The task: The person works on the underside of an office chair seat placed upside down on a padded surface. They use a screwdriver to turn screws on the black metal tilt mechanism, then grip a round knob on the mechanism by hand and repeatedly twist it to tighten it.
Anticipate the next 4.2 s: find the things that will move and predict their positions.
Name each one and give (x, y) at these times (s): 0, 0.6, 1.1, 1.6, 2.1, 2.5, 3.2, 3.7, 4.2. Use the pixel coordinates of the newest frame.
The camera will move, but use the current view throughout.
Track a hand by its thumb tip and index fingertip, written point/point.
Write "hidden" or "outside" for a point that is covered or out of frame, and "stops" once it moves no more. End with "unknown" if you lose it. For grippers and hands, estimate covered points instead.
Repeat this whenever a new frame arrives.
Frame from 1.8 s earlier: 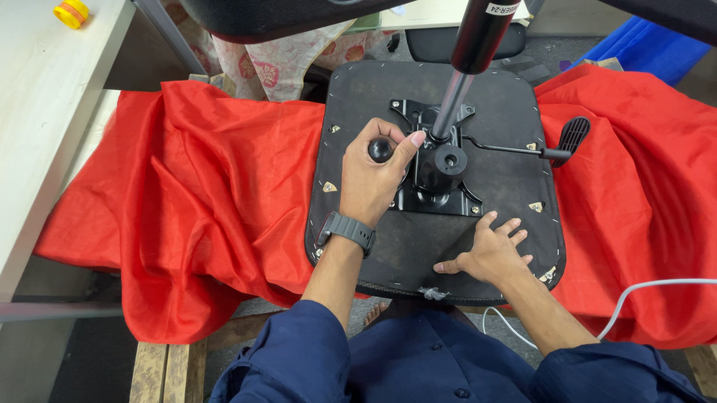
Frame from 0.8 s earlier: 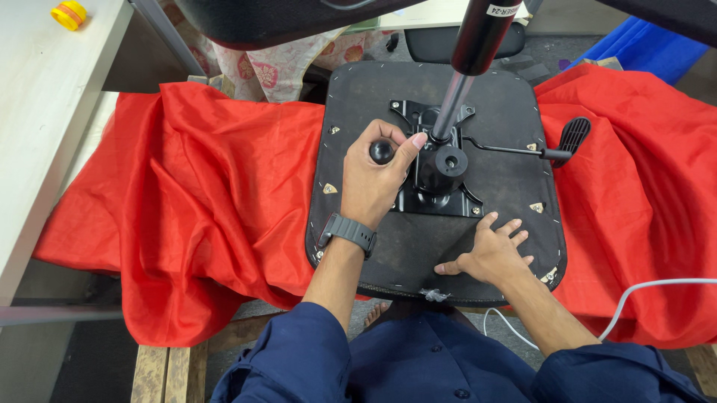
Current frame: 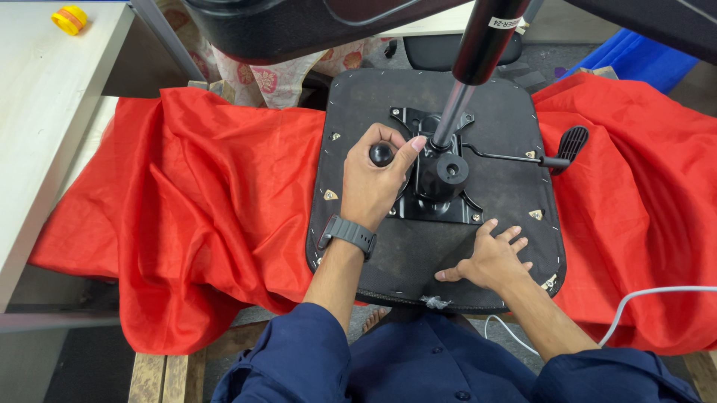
black-handled screwdriver: (381, 154) (393, 143) (407, 155) (401, 156) (397, 142) (396, 147) (402, 152) (392, 145) (399, 149)
left hand: (421, 139)/(405, 154) (407, 132)/(411, 139) (438, 146)/(401, 155) (442, 142)/(416, 157) (405, 120)/(415, 131) (420, 133)/(408, 145) (440, 131)/(431, 154) (413, 123)/(418, 141) (421, 132)/(423, 137)

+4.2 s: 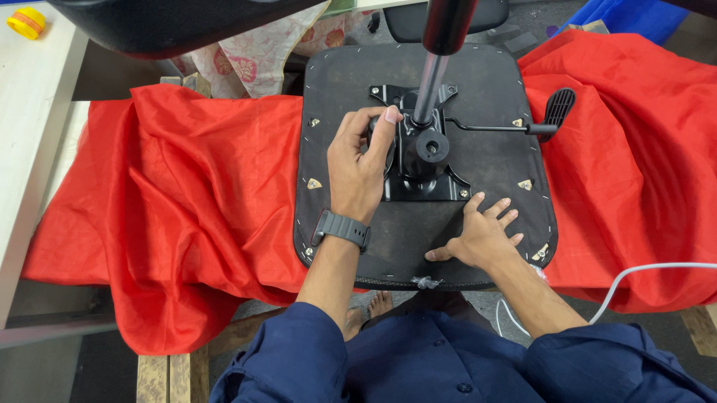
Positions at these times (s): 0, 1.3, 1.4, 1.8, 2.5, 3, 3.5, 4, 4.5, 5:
left hand: (391, 112)/(396, 117) (393, 119)/(369, 143) (389, 120)/(367, 141) (397, 113)/(392, 139) (396, 115)/(391, 140) (398, 113)/(392, 137) (399, 115)/(392, 140) (396, 114)/(389, 139) (391, 109)/(385, 133) (399, 112)/(392, 138)

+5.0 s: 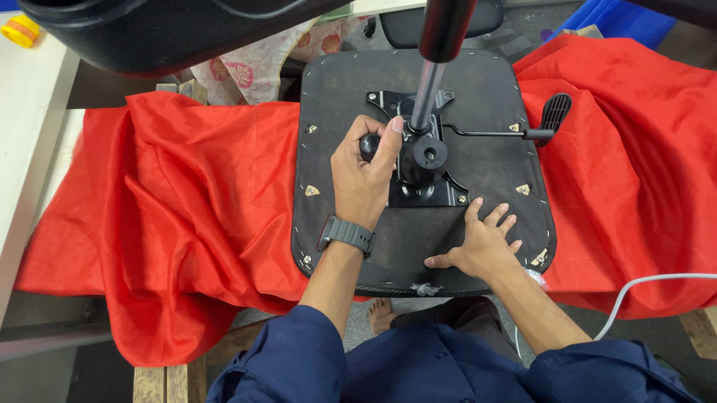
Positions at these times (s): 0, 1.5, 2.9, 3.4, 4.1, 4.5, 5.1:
black-handled screwdriver: (370, 147) (359, 159) (368, 156) (369, 156) (356, 139) (352, 142) (364, 145)
left hand: (396, 121)/(389, 147) (384, 131)/(379, 156) (395, 131)/(387, 156) (371, 131)/(377, 133) (386, 116)/(370, 124) (384, 115)/(372, 131) (388, 119)/(379, 134)

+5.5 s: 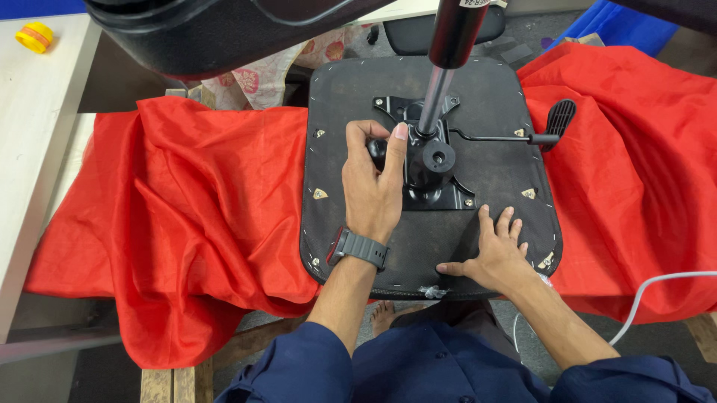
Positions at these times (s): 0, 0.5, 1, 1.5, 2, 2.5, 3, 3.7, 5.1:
black-handled screwdriver: (378, 151) (362, 138) (396, 142) (402, 143) (360, 143) (366, 147) (374, 146) (373, 160) (390, 163)
left hand: (401, 128)/(387, 140) (370, 124)/(378, 119) (423, 130)/(411, 130) (435, 134)/(413, 131) (389, 123)/(372, 139) (397, 122)/(387, 148) (400, 116)/(388, 147) (357, 116)/(371, 130) (420, 142)/(399, 159)

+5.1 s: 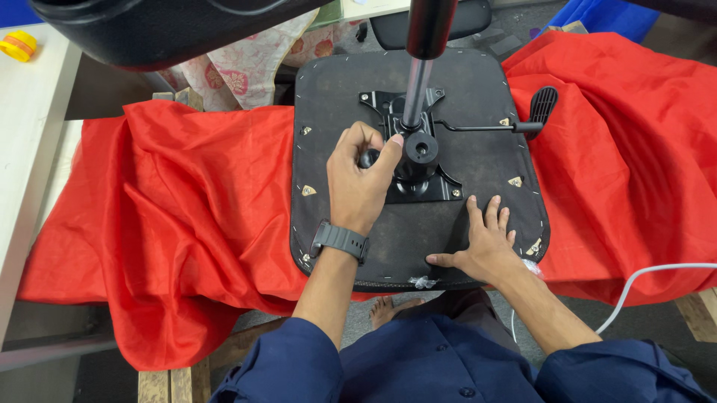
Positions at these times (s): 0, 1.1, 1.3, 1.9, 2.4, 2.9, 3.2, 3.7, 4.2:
black-handled screwdriver: (370, 159) (359, 156) (359, 154) (371, 154) (385, 152) (385, 152) (383, 152) (367, 146) (363, 138)
left hand: (398, 136)/(378, 154) (386, 125)/(379, 154) (385, 122)/(379, 150) (386, 130)/(399, 141) (407, 132)/(416, 141) (408, 134)/(413, 144) (407, 135)/(412, 145) (389, 125)/(380, 146) (387, 114)/(382, 139)

